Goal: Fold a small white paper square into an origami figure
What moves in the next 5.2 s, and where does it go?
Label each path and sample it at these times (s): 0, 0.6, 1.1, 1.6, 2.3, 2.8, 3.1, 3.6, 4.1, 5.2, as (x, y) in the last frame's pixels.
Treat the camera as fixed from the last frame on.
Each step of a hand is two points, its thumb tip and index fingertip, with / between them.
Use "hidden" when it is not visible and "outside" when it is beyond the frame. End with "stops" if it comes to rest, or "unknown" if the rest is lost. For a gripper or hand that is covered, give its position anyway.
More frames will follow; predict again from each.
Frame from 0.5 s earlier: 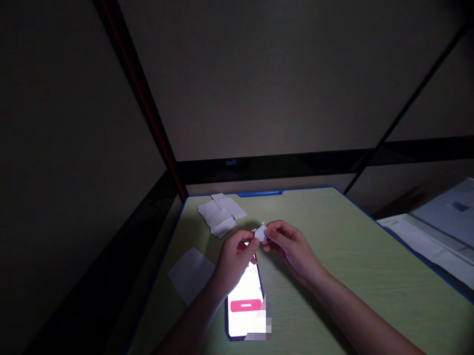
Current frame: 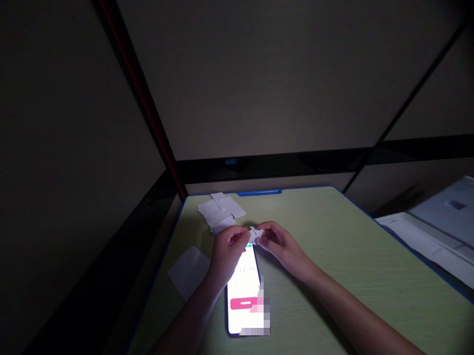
small white folded paper figure: (256, 236) (260, 229) (256, 228) (259, 229) (260, 231) (261, 232) (242, 221) (237, 217) (231, 210) (231, 219)
left hand: (250, 233)/(251, 235) (257, 237)/(257, 238) (254, 235)/(253, 241) (257, 238)/(256, 242) (255, 239)/(257, 247) (257, 239)/(259, 246) (241, 228)/(242, 235) (236, 224)/(236, 231) (228, 219)/(227, 225) (226, 227)/(226, 234)
right hand: (257, 238)/(258, 233) (262, 231)/(261, 237) (260, 234)/(259, 240) (260, 232)/(263, 241) (256, 238)/(260, 240) (258, 237)/(261, 240) (255, 250)/(252, 229) (260, 279)/(247, 234) (261, 275)/(247, 235) (252, 279)/(245, 240)

